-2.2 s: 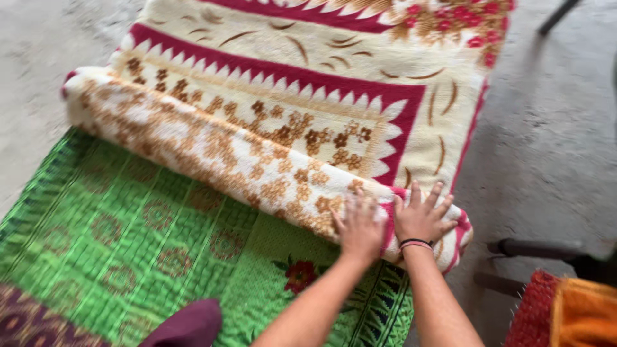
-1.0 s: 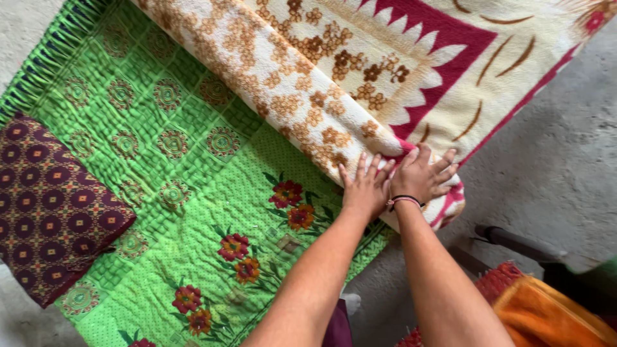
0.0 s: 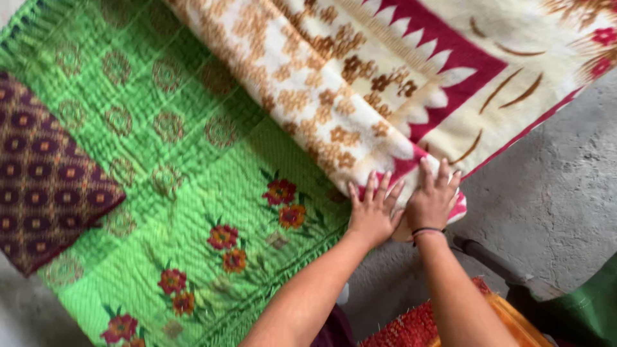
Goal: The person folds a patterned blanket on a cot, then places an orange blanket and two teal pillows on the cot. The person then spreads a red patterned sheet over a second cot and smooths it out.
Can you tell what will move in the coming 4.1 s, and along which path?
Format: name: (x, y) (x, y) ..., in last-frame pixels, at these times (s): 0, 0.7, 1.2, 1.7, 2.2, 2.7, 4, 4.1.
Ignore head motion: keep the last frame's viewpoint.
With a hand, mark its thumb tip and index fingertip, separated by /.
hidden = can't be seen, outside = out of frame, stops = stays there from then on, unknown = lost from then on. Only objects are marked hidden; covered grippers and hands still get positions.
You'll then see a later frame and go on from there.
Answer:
cream and maroon floral blanket: (395, 77) outside stops
left hand: (401, 212)/(401, 181) (244, 312)/(248, 289) (145, 305)/(132, 300) (139, 295)/(136, 299) (128, 332)/(135, 324) outside outside outside
right hand: (420, 187)/(421, 162) (260, 288)/(252, 280) (211, 297)/(208, 292) (146, 334)/(152, 308) (184, 346)/(190, 321) outside outside outside

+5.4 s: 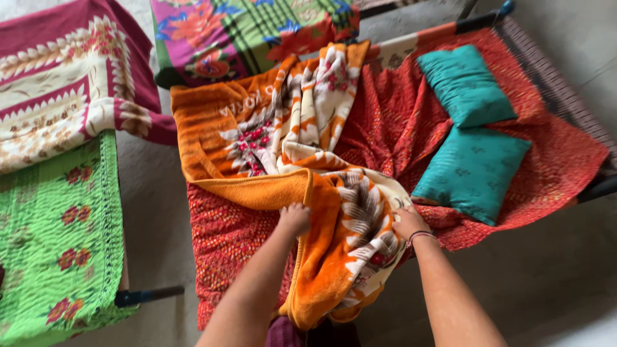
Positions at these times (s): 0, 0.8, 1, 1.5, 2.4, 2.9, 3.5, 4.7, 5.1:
orange floral blanket: (299, 173) (297, 172) (300, 177) (305, 162) (308, 183) (228, 189) outside outside (1, 225)
left hand: (304, 221)/(308, 211) (321, 175)/(315, 163) (316, 183)/(315, 179) (307, 193)/(309, 188) (253, 194)/(237, 146) (122, 192)/(141, 168) outside (26, 168)/(32, 159) (102, 154)/(108, 147)
right hand: (395, 224)/(393, 211) (349, 219)/(377, 197) (357, 220)/(377, 199) (360, 213)/(368, 188) (259, 166)/(266, 147) outside (133, 193)/(170, 190) (134, 177)/(147, 147) (231, 182)/(239, 157)

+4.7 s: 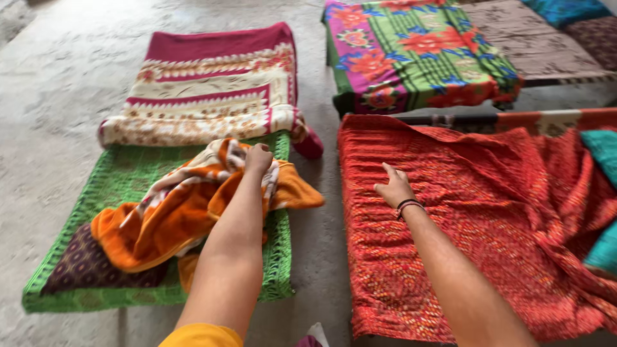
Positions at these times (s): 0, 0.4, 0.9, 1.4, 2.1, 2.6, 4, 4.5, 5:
orange floral blanket: (193, 207) (215, 176) stops
teal pillow: (604, 251) (604, 251) (604, 251) (604, 251) (604, 251) (578, 224) (601, 236) (497, 221) (382, 218)
left hand: (265, 152)/(266, 146) (331, 157)/(331, 152) (445, 189)/(447, 180) (514, 177)/(511, 177) (555, 191)/(552, 189) (552, 191)/(532, 189) (536, 200)/(514, 221) (432, 203)/(420, 223) (321, 210)/(321, 229)
right hand: (375, 185)/(387, 162) (459, 212)/(466, 193) (616, 279)/outside outside outside (602, 221)/outside outside (513, 165)/(512, 172) (392, 162)/(395, 169)

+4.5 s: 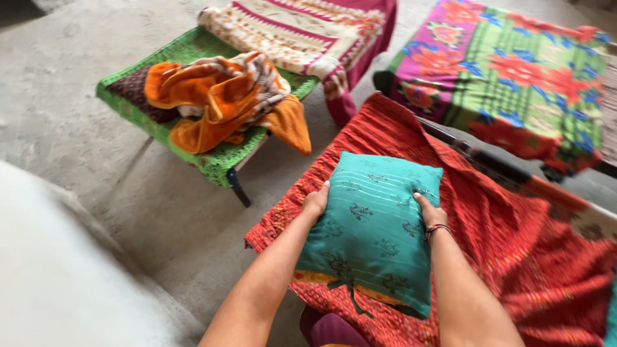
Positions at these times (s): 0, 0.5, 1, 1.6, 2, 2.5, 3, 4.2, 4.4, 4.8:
teal pillow: (374, 229) (307, 184) (230, 83) (193, 58) stops
teal pillow: (612, 313) (612, 313) (612, 313) (612, 313) (612, 313) (612, 313) (612, 313) (579, 224) (568, 229) (564, 230)
left hand: (326, 181)/(321, 196) (260, 146)/(260, 162) (204, 63)/(197, 50) (268, 82)/(273, 64) (322, 111)/(332, 92) (386, 181)/(406, 166) (440, 207)/(462, 199) (558, 246)/(531, 228) (553, 240)/(523, 224) (551, 244)/(521, 227)
right hand: (416, 196)/(425, 208) (336, 146)/(344, 156) (251, 63)/(259, 53) (290, 97)/(296, 85) (350, 139)/(360, 127) (430, 231)/(447, 221) (495, 260)/(514, 253) (583, 254)/(601, 262) (575, 248)/(598, 260) (569, 254)/(592, 266)

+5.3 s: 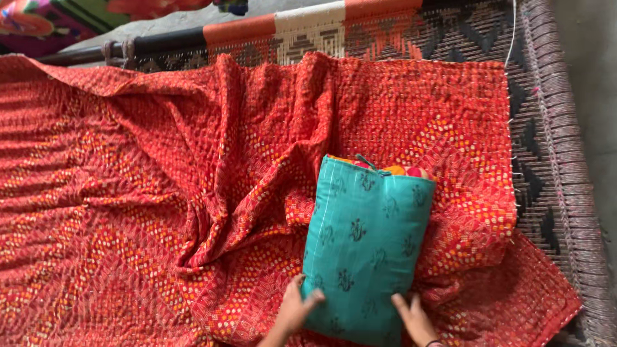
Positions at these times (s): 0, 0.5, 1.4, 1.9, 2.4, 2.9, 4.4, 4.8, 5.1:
teal pillow: (364, 246) (360, 291) outside outside outside outside outside hidden hidden
left hand: (319, 284)/(300, 268) (314, 255)/(307, 250) outside unknown
right hand: (395, 290)/(414, 284) (420, 292)/(420, 282) unknown

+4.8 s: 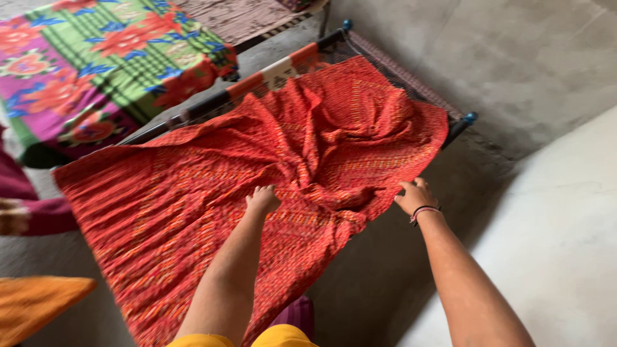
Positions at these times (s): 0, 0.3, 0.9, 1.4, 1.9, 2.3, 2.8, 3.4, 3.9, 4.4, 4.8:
red patterned sheet: (260, 193) (260, 193) (260, 193) (260, 193) (260, 193) (354, 116) (334, 129) (326, 134) (326, 134) (322, 131) (296, 117)
left hand: (276, 202)/(273, 185) (303, 176)/(301, 165) (367, 142)/(364, 137) (399, 141)/(391, 134) (414, 130)/(398, 116) (367, 99)/(364, 92) (364, 114)/(348, 108) (374, 122)/(354, 120) (366, 123)/(355, 122) (355, 163)/(350, 170) (329, 110)/(319, 104)
right hand: (396, 199)/(401, 183) (421, 175)/(424, 162) (473, 152)/(475, 142) (482, 120)/(479, 112) (440, 111)/(436, 98) (399, 87)/(400, 85) (365, 102)/(358, 92) (356, 106)/(347, 95) (353, 105)/(345, 91) (374, 126)/(371, 129) (324, 63)/(321, 63)

